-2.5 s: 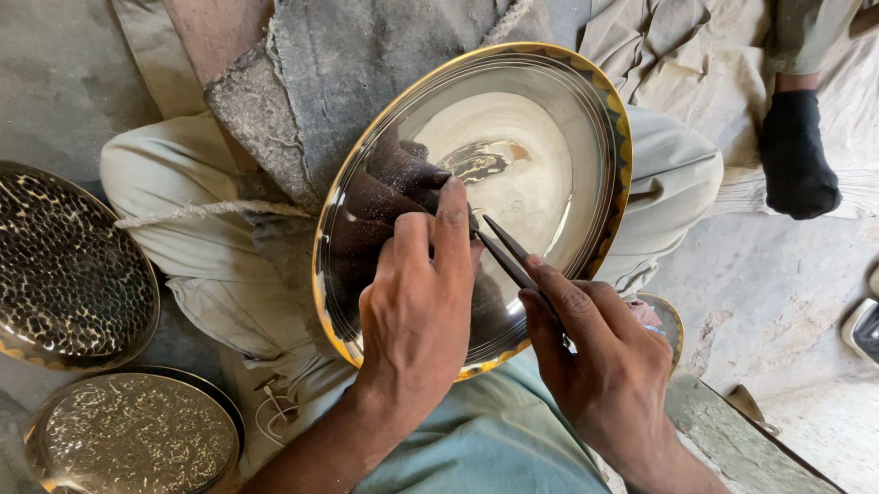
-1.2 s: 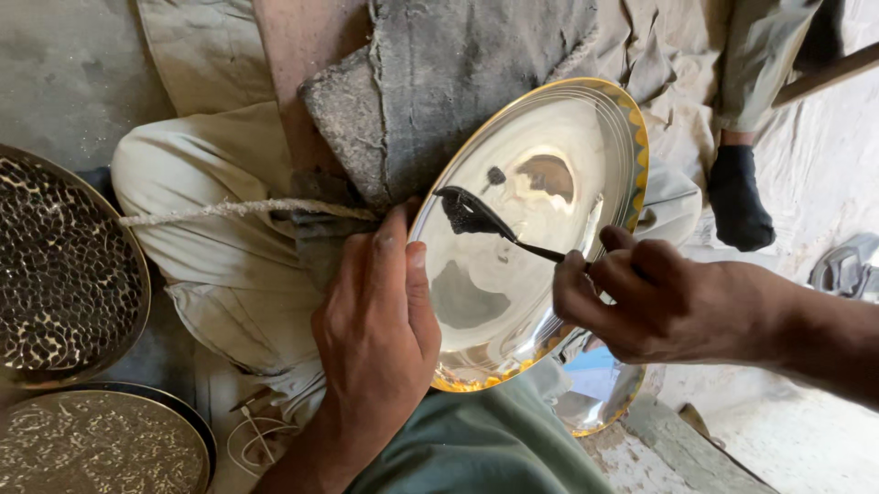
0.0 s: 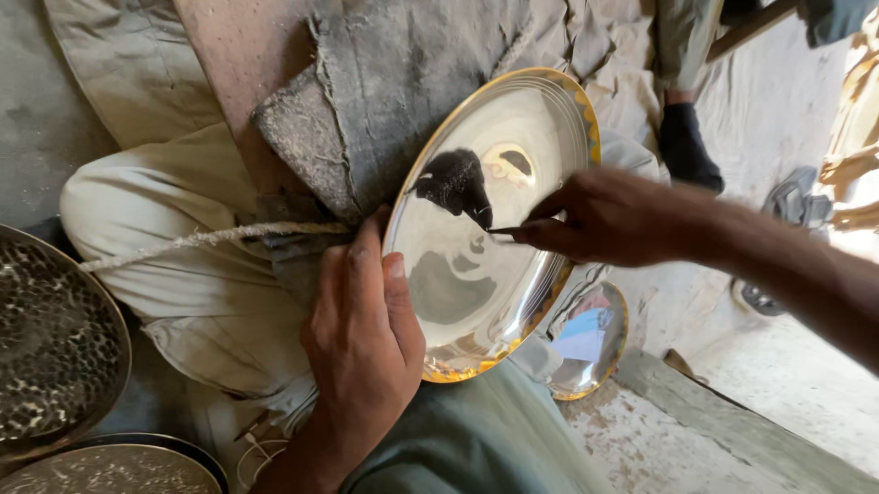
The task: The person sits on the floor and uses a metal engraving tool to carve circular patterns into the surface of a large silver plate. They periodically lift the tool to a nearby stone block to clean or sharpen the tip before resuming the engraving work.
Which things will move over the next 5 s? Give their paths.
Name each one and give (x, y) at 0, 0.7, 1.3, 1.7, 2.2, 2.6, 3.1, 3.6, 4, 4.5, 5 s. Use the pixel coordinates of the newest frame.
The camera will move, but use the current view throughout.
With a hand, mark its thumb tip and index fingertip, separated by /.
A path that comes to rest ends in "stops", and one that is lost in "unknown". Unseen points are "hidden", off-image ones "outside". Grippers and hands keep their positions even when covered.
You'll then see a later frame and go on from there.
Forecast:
large silver plate with gold rim: (490, 226) (493, 226) (499, 182) stops
two-pronged metal engraving compass: (529, 233) (662, 241) outside outside outside outside outside outside outside outside outside
left hand: (396, 260)/(380, 215) (390, 257)/(345, 203) (180, 52)/outside outside outside outside outside outside stops
right hand: (510, 241)/(513, 244) (645, 252)/(655, 210) outside outside outside outside outside outside outside outside outside

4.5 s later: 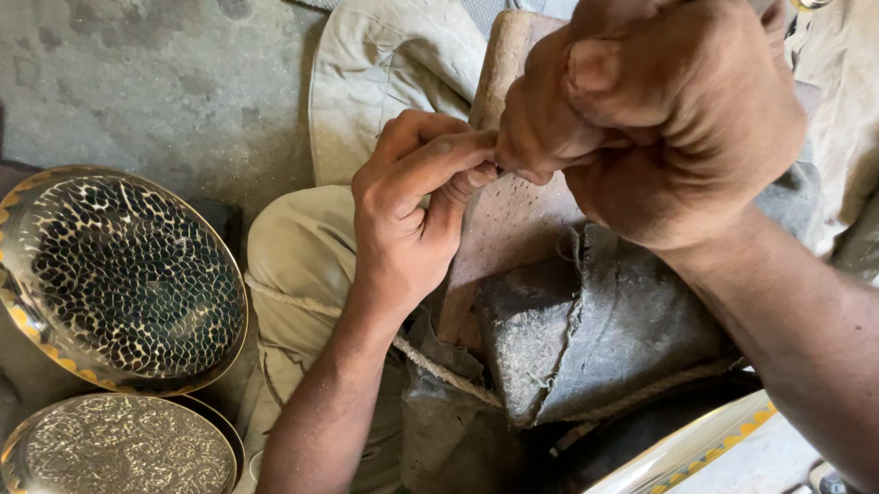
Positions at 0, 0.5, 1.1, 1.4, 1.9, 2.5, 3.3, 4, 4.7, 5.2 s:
large silver plate with gold rim: (676, 442) (676, 442) (676, 442) (676, 442) (676, 442) (617, 436) outside outside outside outside
two-pronged metal engraving compass: (625, 137) (619, 142) (605, 70) (672, 28) (650, 373) outside outside (590, 485) outside outside
left hand: (495, 162)/(500, 141) (491, 159)/(496, 138) (482, 179)/(481, 165) (479, 160)/(479, 133) (525, 489)/(524, 459) (572, 492)/(589, 452) (536, 489)/(527, 440) (516, 467)/(536, 423) (522, 475)/(542, 428) (521, 468)/(541, 425)
right hand: (599, 101)/(601, 95) (549, 108)/(587, 104) (516, 156)/(511, 155) (563, 34)/(581, 149) outside outside outside outside outside/(607, 475) outside

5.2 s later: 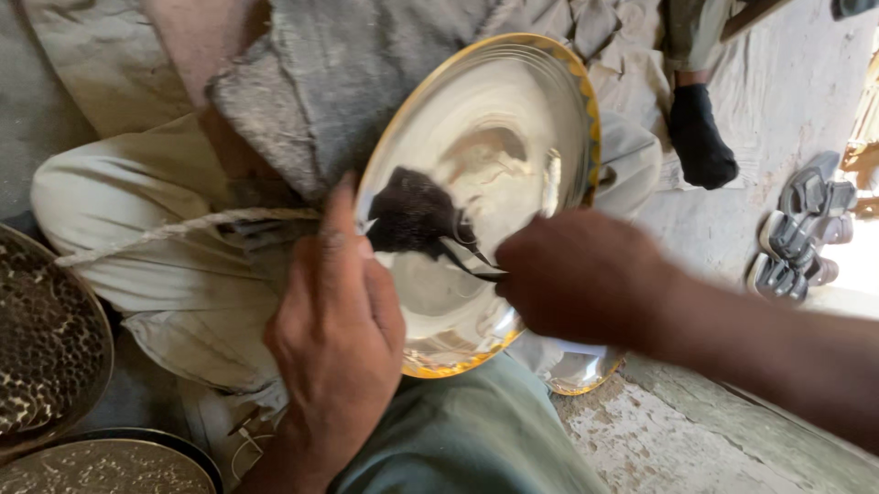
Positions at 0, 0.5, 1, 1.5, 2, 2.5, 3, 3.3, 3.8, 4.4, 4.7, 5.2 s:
large silver plate with gold rim: (477, 206) (545, 213) (481, 159) (496, 161) stops
two-pronged metal engraving compass: (497, 276) (583, 265) (603, 43) (620, 231) (534, 329) (526, 387) (520, 429) (564, 361) (671, 323) (624, 265) (638, 374) (632, 290)
left hand: (363, 251)/(340, 185) (403, 139)/(363, 95) (358, 296)/(319, 287) (332, 329)/(228, 340) (489, 361)/(468, 327) (463, 409)/(442, 414) (436, 416)/(424, 425) (520, 397)/(497, 388) (594, 307)/(591, 291) (570, 288)/(491, 125) (619, 375)/(602, 340) (589, 317)/(567, 312)
right hand: (484, 295)/(488, 286) (539, 270)/(570, 265) (564, 42)/(613, 20) (580, 246)/(609, 198) (565, 343)/(541, 320) (470, 417)/(476, 406) (497, 434)/(506, 426) (585, 378)/(569, 352) outside/(752, 376) (808, 248)/(680, 294) outside/(731, 406) (741, 267)/(639, 283)

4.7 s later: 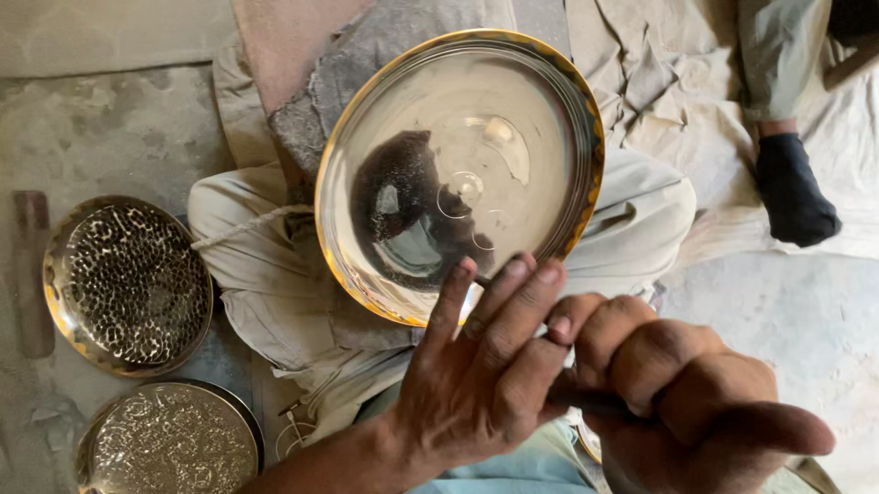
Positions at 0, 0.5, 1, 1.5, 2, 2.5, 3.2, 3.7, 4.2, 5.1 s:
two-pronged metal engraving compass: (577, 370) (578, 290) (535, 225) (519, 225) (576, 296) (551, 224) (546, 228) (546, 227) (543, 234) (558, 238)
left hand: (576, 381)/(539, 329) (552, 321)/(502, 296) (499, 257)/(430, 193) (491, 241)/(434, 183) (503, 251)/(502, 220) (483, 253)/(418, 188) (480, 228)/(423, 184) (480, 235)/(423, 183) (477, 249)/(429, 190) (490, 285)/(437, 227)
right hand: (832, 418)/(683, 423) (674, 269)/(594, 289) (668, 220)/(599, 253) (640, 233)/(585, 264) (761, 319)/(652, 326) (704, 214)/(588, 234) (636, 215)/(572, 238) (634, 217)/(571, 244) (629, 227)/(574, 256) (642, 226)/(592, 246)

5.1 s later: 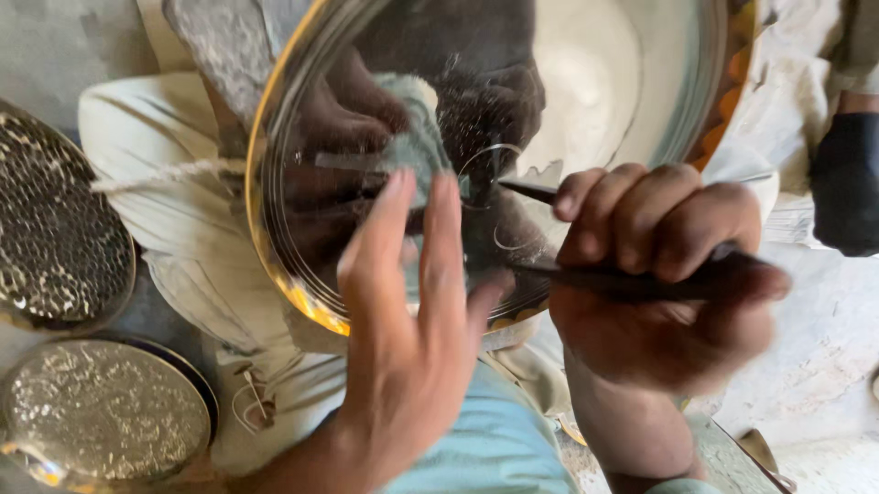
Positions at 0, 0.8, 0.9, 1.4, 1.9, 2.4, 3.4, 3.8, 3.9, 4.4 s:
two-pronged metal engraving compass: (625, 261) (619, 337) (589, 313) (596, 290) (591, 289) (593, 292) (573, 255) (571, 253) stops
left hand: (509, 299)/(448, 219) (558, 348)/(520, 249) (541, 310)/(534, 260) (505, 242)/(485, 157) (504, 241)/(486, 159) (511, 248)/(489, 163) (490, 221)/(457, 127) (487, 208)/(462, 116) stops
right hand: (776, 279)/(674, 283) (695, 378)/(721, 373) (641, 349)/(683, 345) (579, 325)/(618, 264) (575, 325)/(609, 266) (567, 324)/(629, 232) (575, 273)/(602, 221) (573, 276)/(601, 231) (573, 277)/(601, 227) (565, 276)/(594, 222)

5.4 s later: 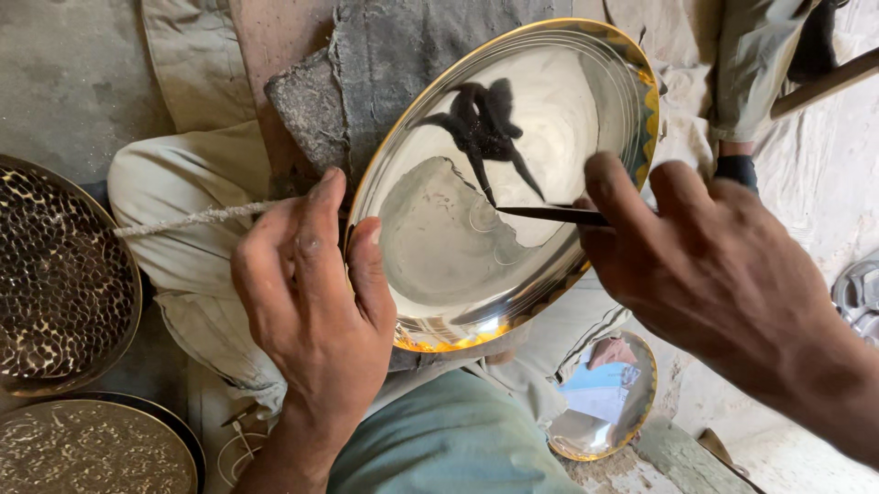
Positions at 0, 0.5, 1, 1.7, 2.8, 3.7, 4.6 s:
large silver plate with gold rim: (503, 187) (504, 188) (504, 188) (498, 186) (472, 181) stops
two-pronged metal engraving compass: (577, 215) (550, 229) (532, 209) (578, 237) (653, 342) (578, 283) (577, 283)
left hand: (369, 220)/(329, 176) (373, 219)/(340, 176) (369, 222)/(341, 183) (372, 254)/(323, 212) (584, 325)/(580, 305) (482, 239)/(489, 196) (472, 238)/(484, 201)
right hand: (640, 245)/(624, 219) (610, 289)/(527, 246) (590, 233)/(504, 208) (591, 266)/(584, 248) (719, 366)/(649, 317) (665, 313)/(599, 330) (657, 318)/(596, 331)

